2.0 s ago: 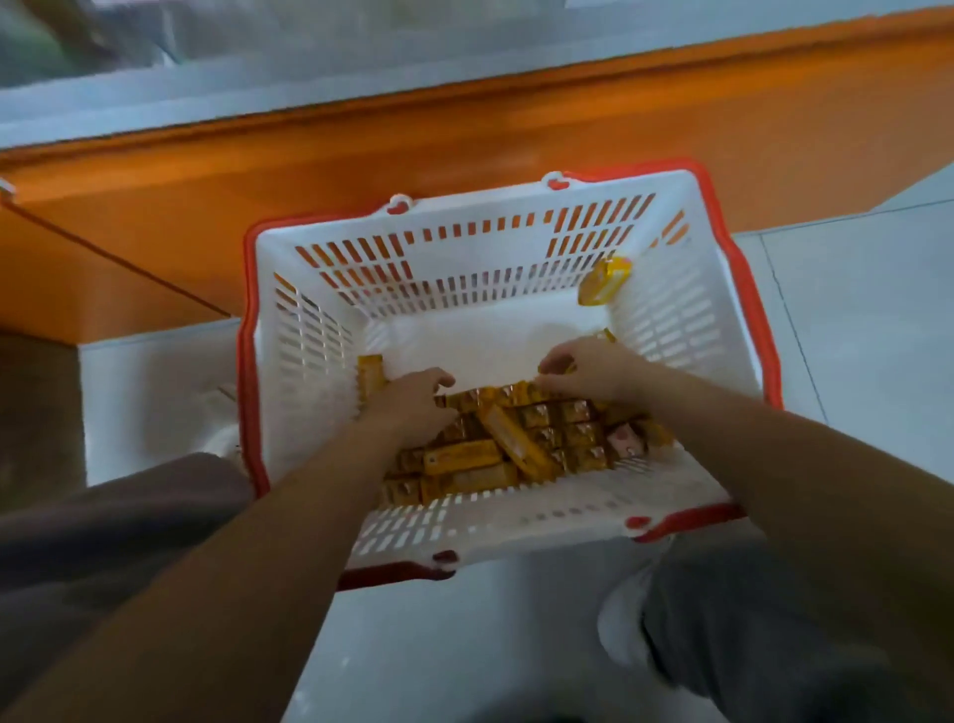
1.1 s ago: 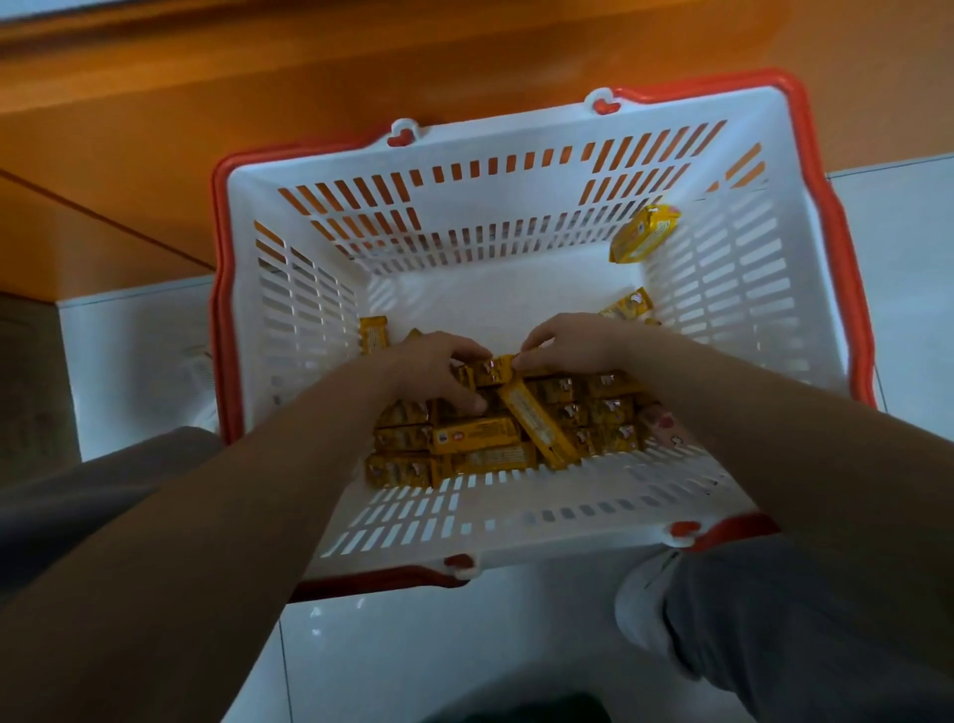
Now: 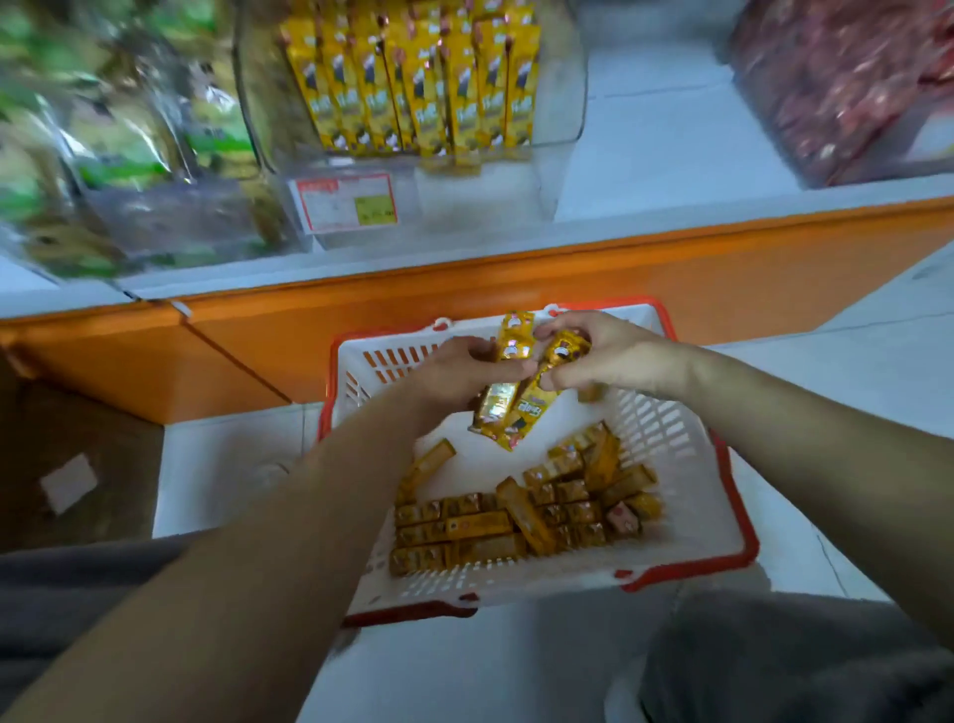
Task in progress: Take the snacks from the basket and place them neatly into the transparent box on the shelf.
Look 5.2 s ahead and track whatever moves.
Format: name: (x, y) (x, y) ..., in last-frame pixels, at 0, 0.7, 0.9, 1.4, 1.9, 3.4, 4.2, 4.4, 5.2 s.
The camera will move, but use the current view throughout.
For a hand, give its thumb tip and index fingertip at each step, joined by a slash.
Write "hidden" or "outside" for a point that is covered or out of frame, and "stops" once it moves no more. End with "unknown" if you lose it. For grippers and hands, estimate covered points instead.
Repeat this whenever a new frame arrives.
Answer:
yellow snack packet: (552, 370) (552, 176) (527, 146) (544, 149) (476, 107) hidden hidden hidden hidden
yellow snack packet: (522, 410) (533, 237) (486, 224) (436, 196) (227, 86) (352, 116) (360, 100) (376, 123) (334, 77)
yellow snack packet: (504, 376) (465, 243) (423, 224) (374, 205) (169, 102) (289, 136) (130, 104) (112, 113) (340, 138)
yellow snack packet: hidden hidden hidden hidden outside outside outside outside (298, 234)
left hand: (532, 373)/(520, 373) (533, 155)/(482, 184) (472, 138)/(451, 174) (450, 148)/(429, 156) (215, 13)/(202, 20) (351, 63)/(349, 76) (158, 38)/(176, 73) (139, 40)/(153, 69) (394, 136)/(401, 140)
right hand: (539, 384)/(532, 339) (544, 98)/(484, 161) (503, 158)/(479, 142) (509, 103)/(519, 113) (481, 90)/(512, 31) (330, 113)/(340, 23) (352, 94)/(349, 31) (370, 114)/(360, 53) (402, 107)/(396, 119)

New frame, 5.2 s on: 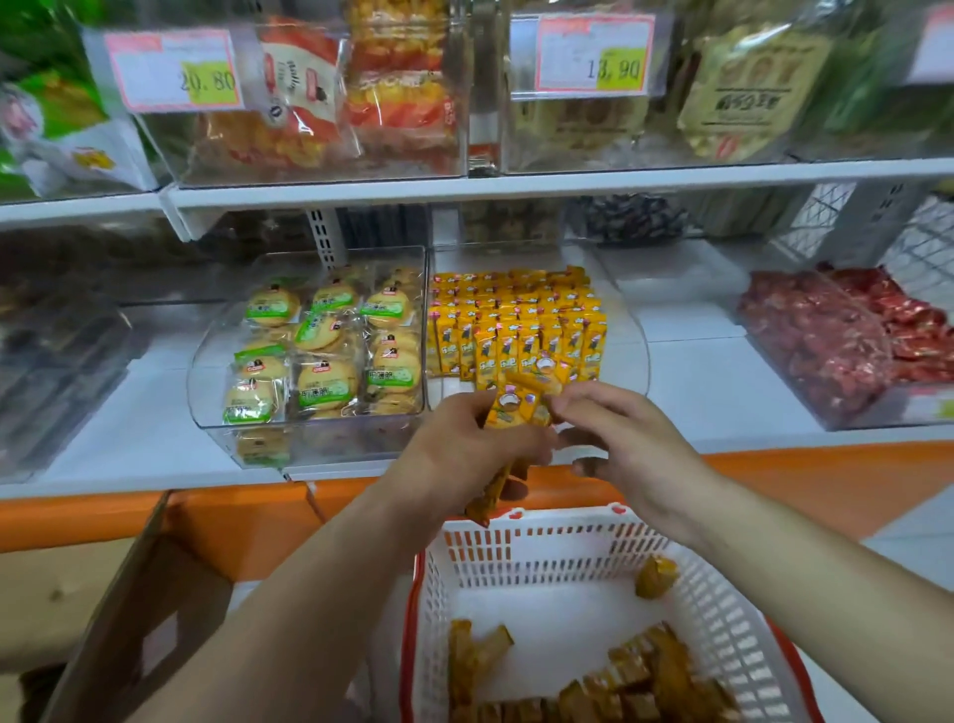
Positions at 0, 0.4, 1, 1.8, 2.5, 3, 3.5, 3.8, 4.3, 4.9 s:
yellow snack packet: (510, 417) (565, 408) (536, 358) (467, 355) (473, 359) (473, 359) (473, 359) (473, 359) (473, 359) hidden
yellow snack packet: (489, 484) (464, 418) (430, 398) (371, 375) (517, 409) (475, 332) (449, 334) (446, 355) (449, 360) hidden
yellow snack packet: hidden hidden hidden hidden hidden hidden hidden hidden (500, 656) (502, 637)
left hand: (558, 434)/(557, 430) (520, 383)/(510, 375) (474, 389)/(459, 385) (387, 367)/(374, 356) (530, 395)/(519, 381) (465, 375)/(435, 347) (441, 411)/(423, 402) (447, 410)/(419, 395) (520, 516)/(505, 495) (514, 627)/(463, 602)
right hand: (550, 402)/(546, 408) (562, 379)/(543, 387) (541, 350)/(547, 316) (459, 351)/(464, 307) (535, 411)/(532, 415) (485, 329)/(483, 299) (445, 327)/(443, 301) (440, 345)/(445, 322) (564, 495)/(566, 475) (609, 661)/(617, 622)

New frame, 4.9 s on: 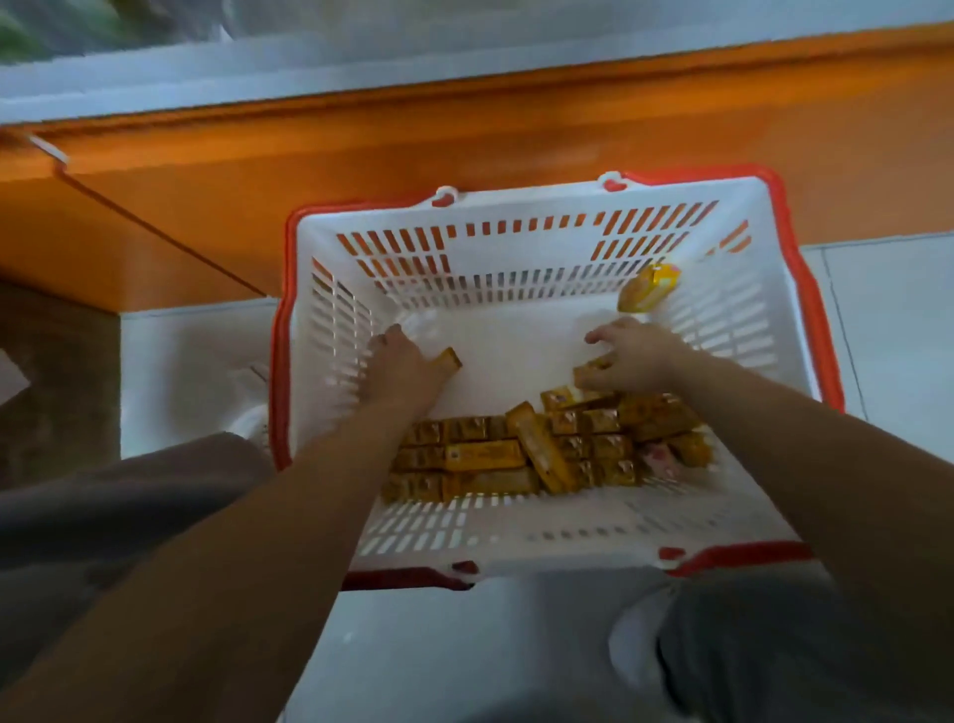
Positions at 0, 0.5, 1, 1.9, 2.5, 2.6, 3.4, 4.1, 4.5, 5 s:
yellow snack packet: (596, 370) (561, 366) (547, 314) hidden hidden outside hidden hidden hidden hidden
yellow snack packet: (563, 397) (543, 387) (525, 332) hidden hidden hidden hidden hidden outside outside
yellow snack packet: (444, 362) (463, 375) (491, 342) hidden hidden hidden hidden hidden hidden hidden
left hand: (457, 353)/(398, 328) (477, 391)/(427, 351) (503, 327)/(465, 317) unknown
right hand: (570, 383)/(588, 341) (555, 405)/(575, 368) (523, 342)/(525, 324) unknown

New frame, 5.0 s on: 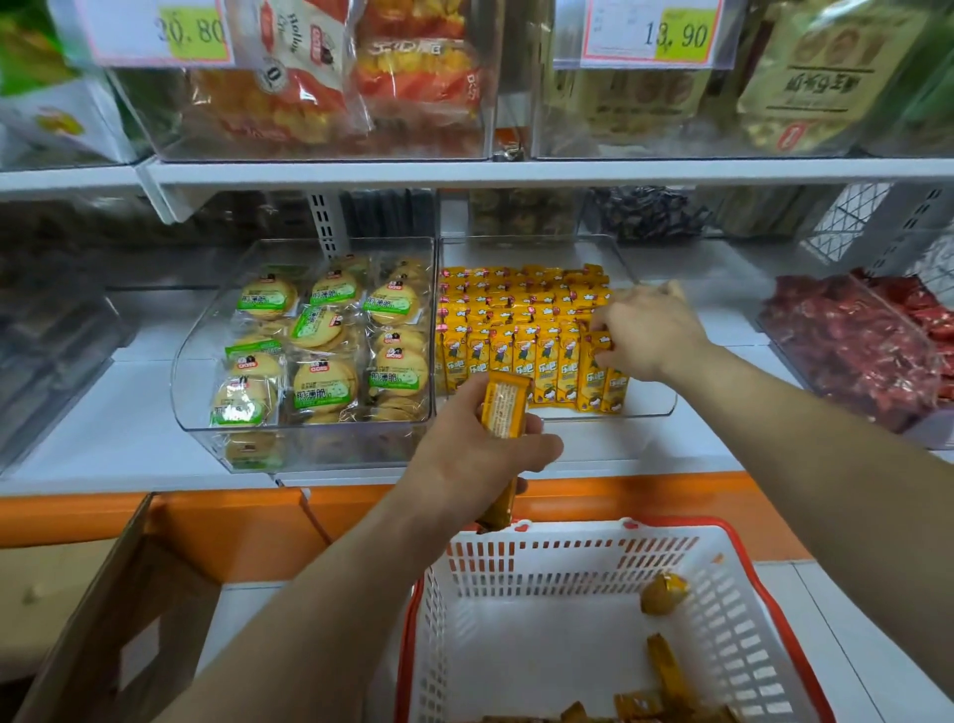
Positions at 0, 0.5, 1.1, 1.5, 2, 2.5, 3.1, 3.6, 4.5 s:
yellow snack packet: (593, 371) (617, 361) (617, 361) (617, 361) hidden hidden hidden hidden hidden
yellow snack packet: hidden (544, 452) (591, 466) (588, 467) (593, 362) (570, 376) (611, 355) hidden hidden
yellow snack packet: (501, 441) (523, 446) (566, 466) (536, 458) (489, 445) (479, 428) (565, 426) (595, 436) (565, 379)
left hand: (560, 443)/(536, 397) (562, 435)/(564, 423) (602, 429)/(579, 407) (579, 423)/(567, 411) (522, 432)/(506, 419) (519, 420)/(491, 396) (602, 449)/(560, 387) (574, 418)/(554, 367) (554, 379)/(561, 321)
right hand: (598, 350)/(594, 329) (563, 435)/(559, 393) (593, 474)/(585, 397) (606, 420)/(605, 398) (591, 343)/(590, 311) (576, 355)/(565, 327) (552, 401)/(554, 382) (617, 372)/(617, 338) (612, 400)/(655, 324)

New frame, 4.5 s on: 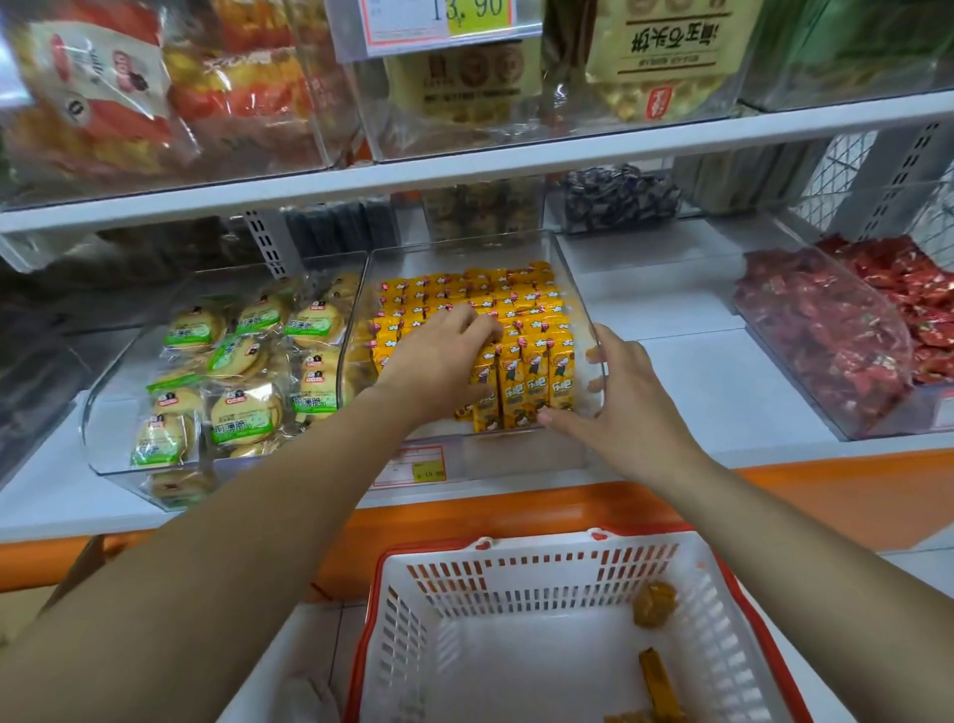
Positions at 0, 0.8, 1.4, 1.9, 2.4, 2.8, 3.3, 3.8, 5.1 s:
yellow snack packet: (657, 683) (657, 683) (657, 683) (657, 683) (657, 683) (646, 669) (612, 698) (614, 696) (604, 555)
yellow snack packet: hidden hidden hidden hidden hidden outside outside outside (536, 659)
yellow snack packet: outside outside outside outside outside outside outside outside (423, 527)
left hand: (492, 388)/(495, 326) (515, 408)/(523, 304) (548, 395)/(538, 294) (573, 340)/(550, 293) (550, 662)/(537, 639) outside (546, 721)/outside outside (539, 564)/(514, 501)
right hand: (537, 409)/(582, 322) (537, 412)/(581, 325) (536, 411)/(582, 325) (561, 415)/(603, 348) (660, 640)/(667, 628) (633, 696)/(649, 662) (601, 706)/(619, 698) outside/(617, 693) (547, 570)/(537, 531)

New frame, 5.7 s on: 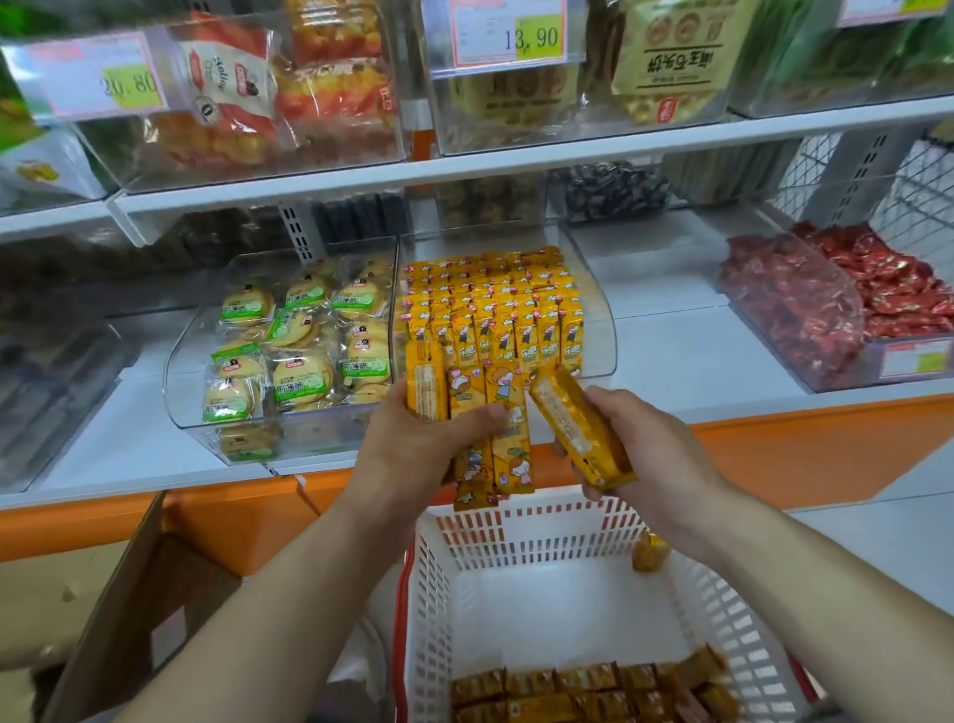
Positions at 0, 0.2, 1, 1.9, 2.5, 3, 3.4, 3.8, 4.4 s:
yellow snack packet: (580, 426) (569, 416) (552, 377) (476, 356) hidden hidden hidden hidden hidden
yellow snack packet: (510, 429) (500, 428) (415, 381) (358, 375) (475, 376) (517, 336) (432, 348) (447, 356) hidden
yellow snack packet: (471, 437) (460, 436) (393, 392) (358, 387) (454, 392) (388, 376) (358, 384) (357, 381) (458, 386)
yellow snack packet: (426, 388) (416, 387) (319, 341) (278, 335) (394, 343) (317, 329) (269, 336) (264, 335) (397, 356)
left hand: (503, 410)/(478, 382) (491, 405)/(470, 381) (420, 365)/(393, 342) (386, 357)/(356, 338) (478, 365)/(465, 349) (406, 339)/(394, 336) (373, 345)/(361, 342) (372, 341)/(358, 338) (452, 363)/(459, 358)
right hand: (575, 380)/(547, 409) (542, 433)/(555, 395) (543, 391)/(540, 315) (482, 348)/(483, 320) (477, 404)/(498, 312) (531, 328)/(558, 292) (441, 346)/(441, 314) (453, 351)/(456, 312) (460, 402)/(477, 357)

